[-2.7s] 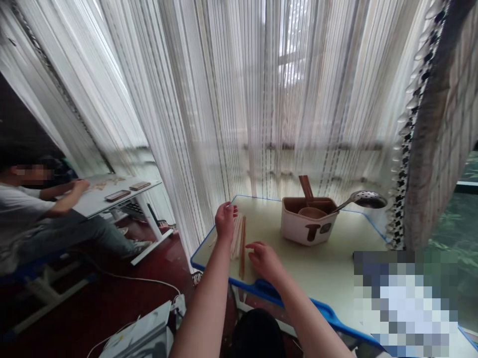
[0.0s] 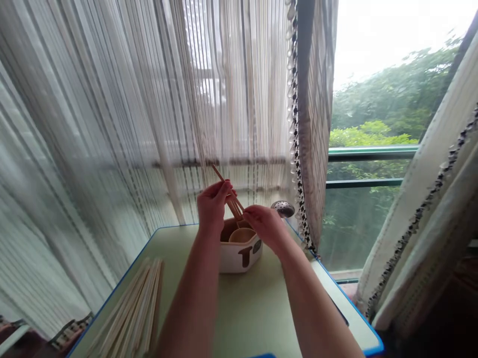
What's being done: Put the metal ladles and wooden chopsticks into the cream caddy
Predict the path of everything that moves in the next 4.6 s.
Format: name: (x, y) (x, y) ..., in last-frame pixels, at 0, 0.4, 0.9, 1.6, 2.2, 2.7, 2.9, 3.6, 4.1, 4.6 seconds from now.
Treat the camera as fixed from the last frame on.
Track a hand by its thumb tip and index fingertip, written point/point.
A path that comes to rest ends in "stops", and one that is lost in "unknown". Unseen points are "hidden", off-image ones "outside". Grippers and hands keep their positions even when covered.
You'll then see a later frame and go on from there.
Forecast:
brown wooden chopstick: (229, 189) (214, 187) (236, 180) (233, 198) (239, 201) (238, 203) (239, 203) (238, 206) (238, 205) hidden
left hand: (230, 181)/(229, 180) (220, 188)/(216, 184) (228, 190)/(224, 184) (234, 195)/(233, 191) (235, 195)/(232, 191) (235, 195)/(232, 191) (238, 197)/(235, 195) (238, 196)/(235, 193) (205, 181)/(199, 178) (86, 289)/(103, 275)
right hand: (247, 213)/(243, 214) (237, 199)/(234, 200) (240, 198)/(239, 197) (244, 210)/(240, 211) (246, 212)/(242, 212) (244, 210)/(240, 209) (245, 210)/(241, 209) (243, 214)/(240, 214) (246, 208)/(243, 204) (154, 298)/(146, 294)

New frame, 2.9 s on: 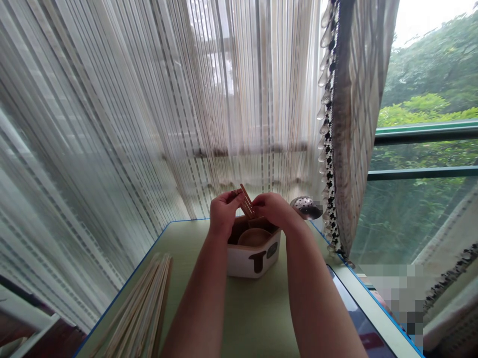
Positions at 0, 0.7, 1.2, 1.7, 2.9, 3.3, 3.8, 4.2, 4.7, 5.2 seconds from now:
brown wooden chopstick: (166, 303) (166, 303) (166, 303) (166, 303) (181, 278) (143, 302) (172, 225) (219, 170) (232, 171) (247, 180)
left hand: (246, 194)/(243, 192) (246, 193)/(243, 190) (203, 176)/(198, 172) (61, 308)/(90, 285) (106, 335)/(113, 309) (90, 344)/(100, 319) (128, 255)/(142, 235) (215, 172)/(215, 165) (238, 180)/(236, 174) (249, 185)/(247, 178)
right hand: (256, 209)/(251, 208) (254, 214)/(250, 214) (257, 208)/(253, 203) (130, 333)/(124, 323) (193, 328)/(191, 304) (171, 353)/(156, 339) (183, 286)/(181, 281) (241, 197)/(239, 200) (247, 198)/(243, 197) (250, 199)/(249, 199)

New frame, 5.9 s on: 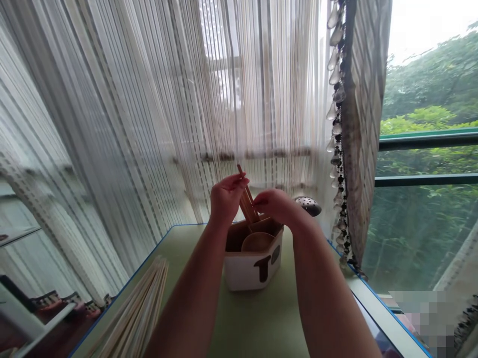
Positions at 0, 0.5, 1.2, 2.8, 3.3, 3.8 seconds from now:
cream utensil caddy: (252, 259) (252, 259) (252, 259) (251, 259) (243, 266) (240, 272)
brown wooden chopstick: (247, 191) (251, 202) (252, 206) hidden hidden hidden
left hand: (248, 180)/(245, 175) (250, 184)/(248, 181) (252, 196)/(248, 187) (222, 282)/(219, 264) (202, 274)/(200, 259) (118, 315)/(125, 300)

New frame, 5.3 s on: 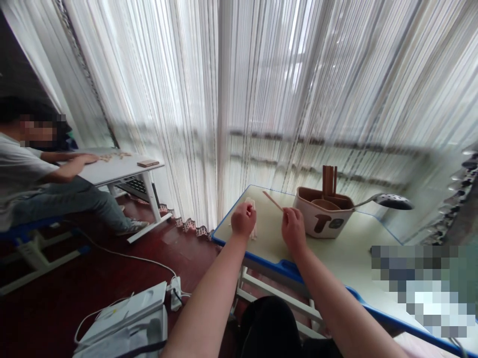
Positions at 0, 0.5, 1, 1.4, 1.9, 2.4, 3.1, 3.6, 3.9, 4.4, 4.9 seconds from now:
pale wooden chopsticks: (274, 203) (295, 206) (289, 203) (290, 202) (289, 196) (331, 178) (317, 190) (317, 191) (316, 193) (312, 192) (309, 194)
left hand: (250, 209)/(252, 209) (257, 212)/(258, 212) (267, 218)/(266, 217) (265, 215)/(264, 216) (271, 200)/(269, 194) (348, 155)/(341, 157) (332, 179)/(327, 178) (334, 187)/(326, 187) (335, 182)/(327, 183) (326, 184)/(320, 184) (323, 185)/(317, 184)
right hand: (286, 214)/(281, 209) (286, 213)/(284, 212) (290, 215)/(300, 198) (289, 216)/(296, 197) (296, 213)/(296, 198) (337, 196)/(332, 185) (324, 204)/(325, 197) (325, 202)/(321, 201) (326, 202)/(322, 201) (323, 203)/(320, 198) (321, 204)/(317, 198)

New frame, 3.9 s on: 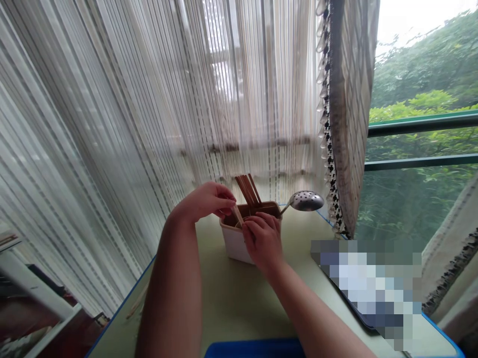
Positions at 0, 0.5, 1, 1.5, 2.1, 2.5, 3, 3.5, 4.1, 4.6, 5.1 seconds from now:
pale wooden chopsticks: hidden hidden hidden hidden hidden hidden hidden hidden (191, 261) (180, 260) (184, 257)
left hand: (240, 205)/(237, 204) (235, 206)/(232, 207) (233, 208)/(229, 207) (232, 211)/(228, 203) (183, 232)/(183, 229) (180, 265)/(181, 255) (184, 273)/(190, 265) (186, 273)/(192, 266) (191, 276)/(192, 271) (177, 257)/(178, 249) (179, 258)/(184, 251)
right hand: (246, 227)/(242, 225) (243, 230)/(239, 223) (241, 232)/(236, 225) (241, 234)/(235, 225) (226, 262)/(213, 253) (213, 285)/(201, 278) (219, 277)/(209, 268) (221, 272)/(212, 257) (220, 273)/(212, 257) (212, 281)/(208, 280) (210, 279)/(209, 282)

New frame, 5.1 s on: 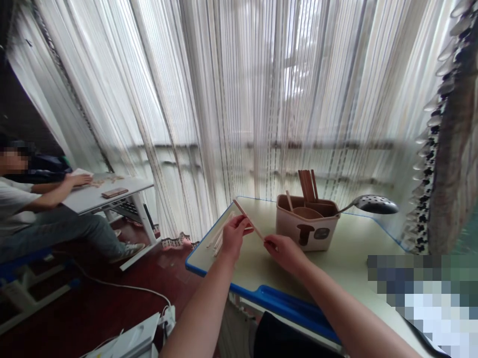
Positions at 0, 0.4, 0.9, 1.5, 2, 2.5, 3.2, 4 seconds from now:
pale wooden chopsticks: (249, 221) (252, 222) (252, 222) (285, 187) (308, 184) (299, 186) (292, 192) (291, 196)
left hand: (248, 219)/(249, 217) (251, 221)/(252, 220) (247, 217)/(248, 214) (279, 177)/(276, 178) (309, 175)/(305, 176) (303, 177)/(301, 176) (293, 177)/(292, 177) (292, 181)/(289, 186)
right hand: (267, 243)/(263, 246) (268, 242)/(266, 250) (269, 242)/(268, 249) (310, 215)/(307, 210) (308, 211)/(307, 203) (299, 208)/(298, 205) (299, 212)/(296, 208) (295, 217)/(294, 207)

